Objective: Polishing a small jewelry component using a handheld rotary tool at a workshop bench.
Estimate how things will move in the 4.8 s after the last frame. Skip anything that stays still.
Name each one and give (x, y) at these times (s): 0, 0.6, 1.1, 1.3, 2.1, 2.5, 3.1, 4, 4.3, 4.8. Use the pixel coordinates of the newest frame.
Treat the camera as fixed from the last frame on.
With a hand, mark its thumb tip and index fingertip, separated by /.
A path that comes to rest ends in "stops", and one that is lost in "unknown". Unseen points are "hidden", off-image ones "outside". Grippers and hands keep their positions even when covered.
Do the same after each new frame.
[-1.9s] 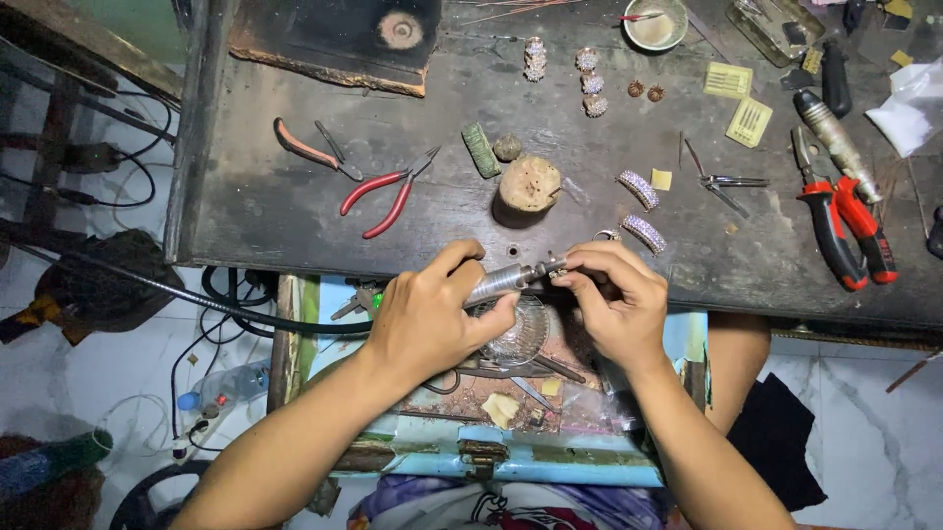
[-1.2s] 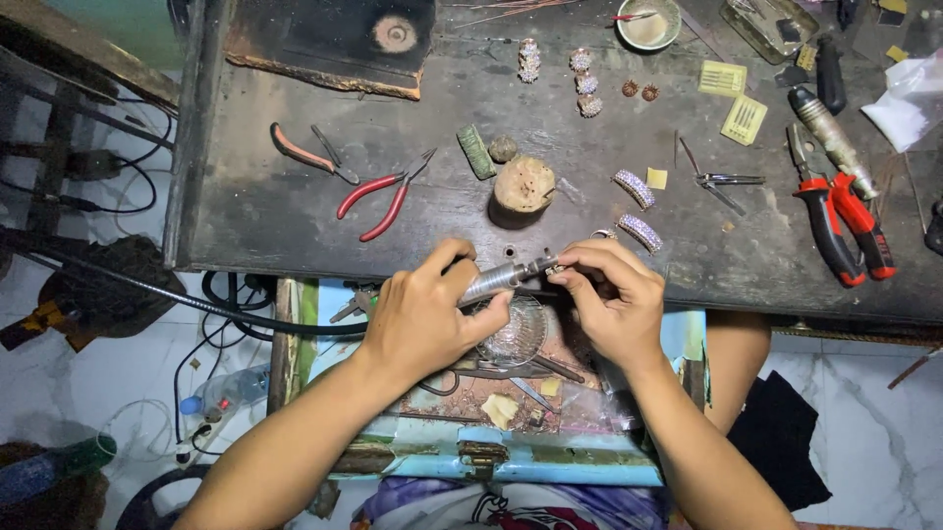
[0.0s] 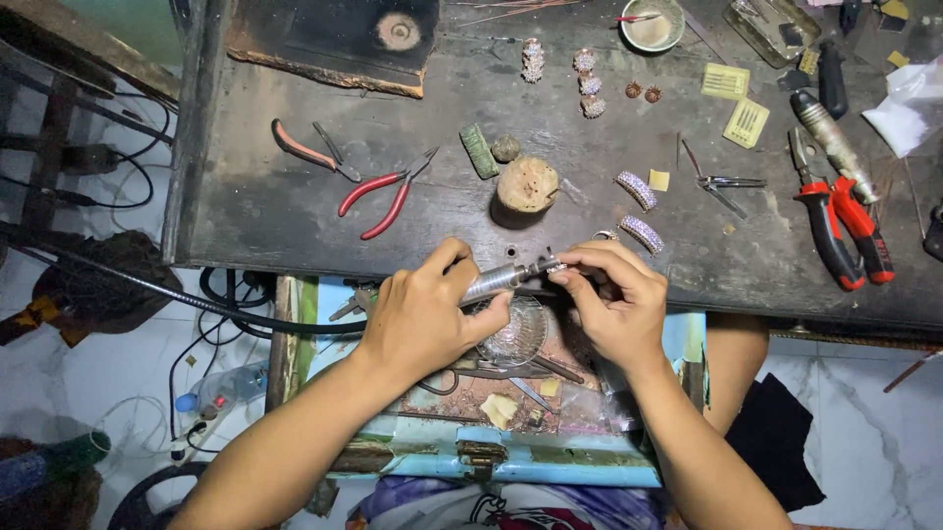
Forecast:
silver rotary tool handpiece: (491, 281) (489, 277) (490, 277) (488, 276) (489, 276) (486, 273) (481, 269) (487, 278) (486, 277) (473, 266)
left hand: (505, 294)/(470, 290) (501, 290)/(465, 285) (501, 294)/(466, 286) (499, 291)/(464, 285) (500, 292)/(466, 283) (497, 287)/(464, 281) (492, 285)/(461, 275) (500, 294)/(465, 278) (500, 294)/(464, 278) (491, 279)/(461, 271)

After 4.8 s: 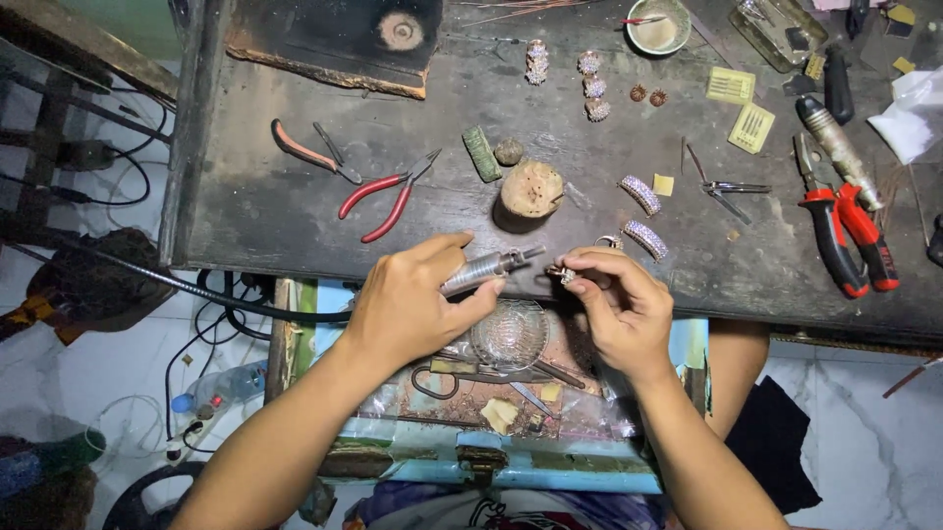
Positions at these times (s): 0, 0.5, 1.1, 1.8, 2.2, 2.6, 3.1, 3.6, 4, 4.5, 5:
silver rotary tool handpiece: (476, 271) (496, 286) (494, 282) (490, 279) (489, 279) (489, 278) (483, 276) (488, 285) (484, 278) (483, 284) (485, 287)
left hand: (494, 285)/(464, 276) (511, 304)/(475, 288) (510, 298)/(473, 286) (506, 293)/(470, 283) (506, 294)/(470, 284) (506, 293)/(468, 283) (500, 291)/(466, 285) (505, 304)/(471, 292) (500, 295)/(466, 286) (502, 301)/(468, 287) (503, 305)/(470, 289)
right hand: (570, 273)/(569, 264) (567, 275)/(580, 266) (561, 279)/(576, 270) (558, 277)/(570, 275) (555, 278)/(570, 280) (556, 281)/(570, 283) stops

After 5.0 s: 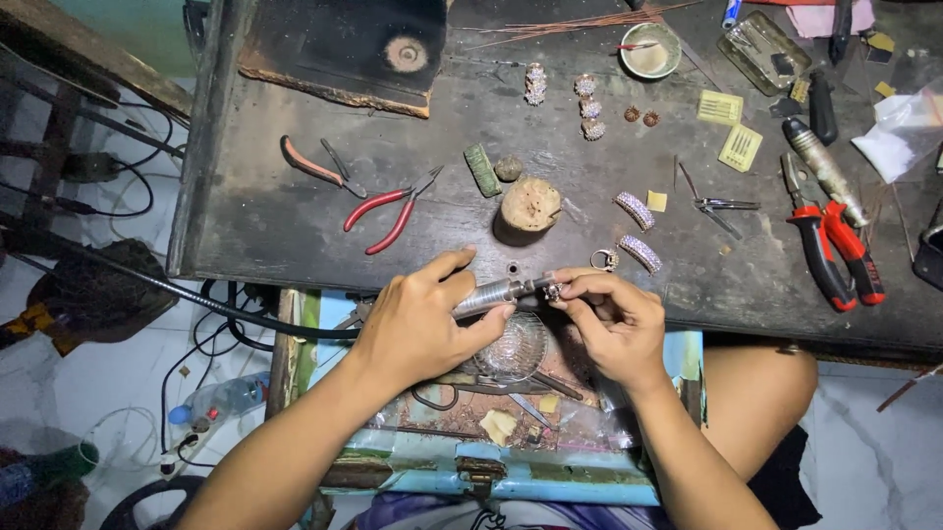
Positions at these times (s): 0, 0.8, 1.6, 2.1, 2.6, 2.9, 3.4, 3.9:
silver rotary tool handpiece: (485, 297) (485, 301) (485, 302) (485, 302) (470, 279) stops
left hand: (502, 315)/(470, 300) (501, 320)/(469, 304) (502, 323)/(469, 304) (499, 321)/(468, 302) (486, 289)/(458, 290) stops

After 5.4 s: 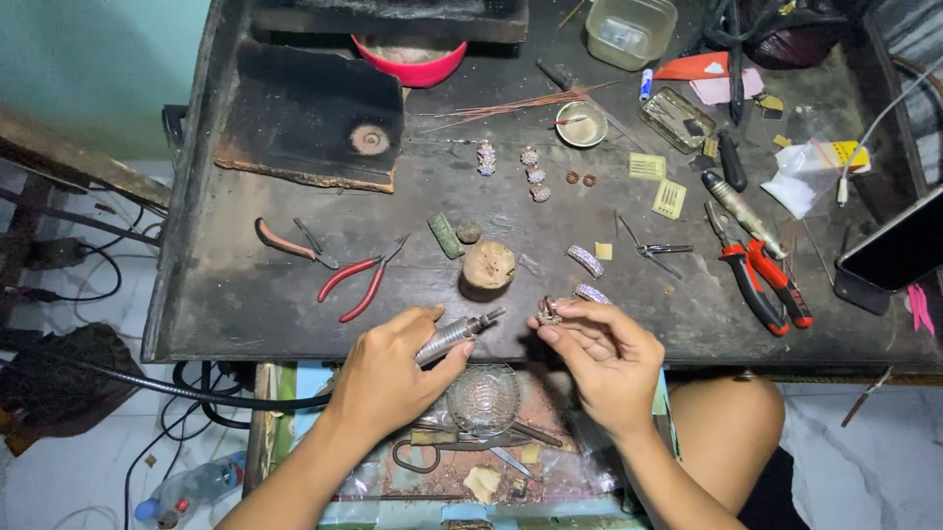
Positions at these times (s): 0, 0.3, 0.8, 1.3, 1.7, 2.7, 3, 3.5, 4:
silver rotary tool handpiece: (446, 337) (448, 335) (448, 335) (448, 334) (453, 340) (467, 345) stops
small jeweled ring: (548, 314) (557, 318) (554, 321) (549, 318) (545, 316) (524, 320) stops
left hand: (462, 347)/(436, 349) (463, 347)/(432, 346) (464, 346)/(432, 342) (463, 348)/(430, 346) (461, 355)/(435, 344) (477, 364)/(448, 354) stops
right hand: (546, 330)/(559, 314) (564, 331)/(567, 319) (566, 334)/(569, 322) (554, 340)/(563, 326) (547, 331)/(567, 310) (527, 330)/(539, 319) stops

